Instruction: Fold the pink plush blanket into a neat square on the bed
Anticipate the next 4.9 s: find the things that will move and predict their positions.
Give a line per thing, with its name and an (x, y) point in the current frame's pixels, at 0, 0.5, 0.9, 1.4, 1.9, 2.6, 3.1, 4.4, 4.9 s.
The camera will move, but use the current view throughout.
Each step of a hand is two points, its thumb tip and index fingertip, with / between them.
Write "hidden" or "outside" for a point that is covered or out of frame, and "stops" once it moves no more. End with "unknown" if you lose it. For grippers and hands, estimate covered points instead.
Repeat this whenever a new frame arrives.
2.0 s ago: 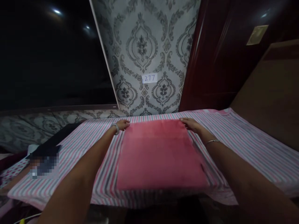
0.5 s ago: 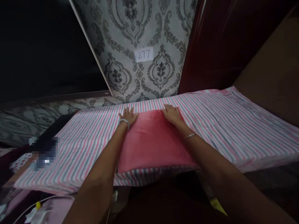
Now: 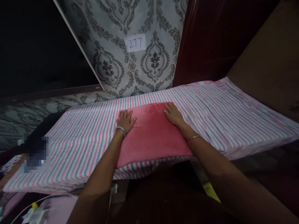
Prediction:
pink plush blanket: (150, 134) (151, 134) (146, 87) (148, 121) (152, 124) (152, 124) (152, 121) (151, 124) (150, 126)
left hand: (135, 119)/(131, 112) (124, 110)/(123, 114) (100, 78)/(93, 72) (116, 145)/(122, 135) (157, 112)/(164, 113) (162, 104)/(168, 103) (161, 98)/(164, 98) (159, 93)/(160, 94) (160, 97)/(164, 96)

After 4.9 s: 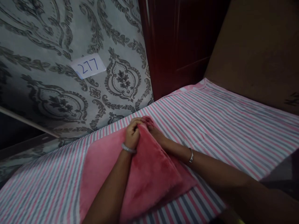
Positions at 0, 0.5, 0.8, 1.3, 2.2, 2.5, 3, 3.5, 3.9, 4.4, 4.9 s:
pink plush blanket: (138, 172) (137, 169) (139, 169) (136, 169) (138, 170) (138, 170) (128, 180) stops
left hand: (141, 129)/(145, 127) (148, 132)/(156, 126) (155, 133)/(152, 121) (152, 135)/(161, 127) (150, 136)/(157, 132) (155, 136)/(162, 133) (157, 135)/(161, 127) (110, 165)/(103, 154) (112, 166)/(105, 155) (121, 202)/(113, 179) (135, 212)/(129, 182)
right hand: (142, 136)/(138, 130) (157, 118)/(156, 117) (159, 112)/(157, 110) (161, 126)/(160, 127) (159, 127)/(159, 130) (157, 128)/(156, 129) (161, 122)/(158, 118) (143, 140)/(146, 129) (145, 143)/(147, 131) (160, 177)/(154, 157) (153, 165)/(146, 150)

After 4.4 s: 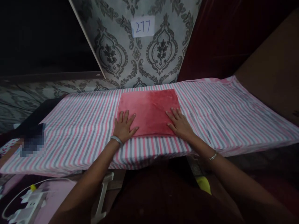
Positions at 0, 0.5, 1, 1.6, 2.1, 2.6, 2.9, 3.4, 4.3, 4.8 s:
left hand: (138, 126)/(135, 114) (148, 129)/(148, 115) (158, 139)/(160, 126) (147, 109)/(143, 100) (145, 109)/(142, 100) (145, 75)/(146, 72) (134, 87)/(138, 84) (119, 87)/(120, 84) (159, 100)/(157, 95) (128, 99)/(123, 96)
right hand: (166, 123)/(165, 112) (165, 112)/(162, 104) (155, 116)/(151, 108) (153, 105)/(153, 98) (154, 105)/(154, 98) (166, 73)/(161, 70) (159, 86)/(158, 82) (162, 86)/(162, 82) (163, 100)/(163, 95) (162, 100)/(162, 95)

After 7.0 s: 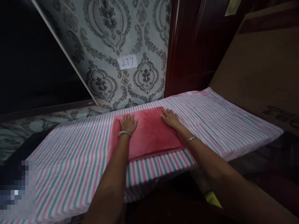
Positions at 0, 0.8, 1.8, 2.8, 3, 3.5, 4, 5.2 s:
pink plush blanket: (144, 133) (142, 132) hidden (153, 147) (151, 146) (152, 148) (143, 92) (147, 112)
left hand: (137, 119)/(134, 115) (120, 159)/(124, 147) unknown
right hand: (161, 115)/(162, 110) (176, 147)/(168, 138) unknown

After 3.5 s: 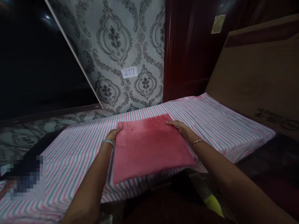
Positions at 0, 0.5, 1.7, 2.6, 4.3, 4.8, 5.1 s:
pink plush blanket: (149, 146) (140, 96) (143, 112) (143, 133) (149, 130) (130, 122) (138, 138)
left hand: (125, 128)/(124, 131) (105, 102)/(100, 94) (108, 127)/(103, 123) (116, 140)/(119, 137) (115, 139)/(111, 131) (102, 150)/(94, 142) (121, 167)/(121, 157)
right hand: (166, 124)/(166, 127) (170, 93)/(172, 87) (177, 113)/(177, 110) unknown

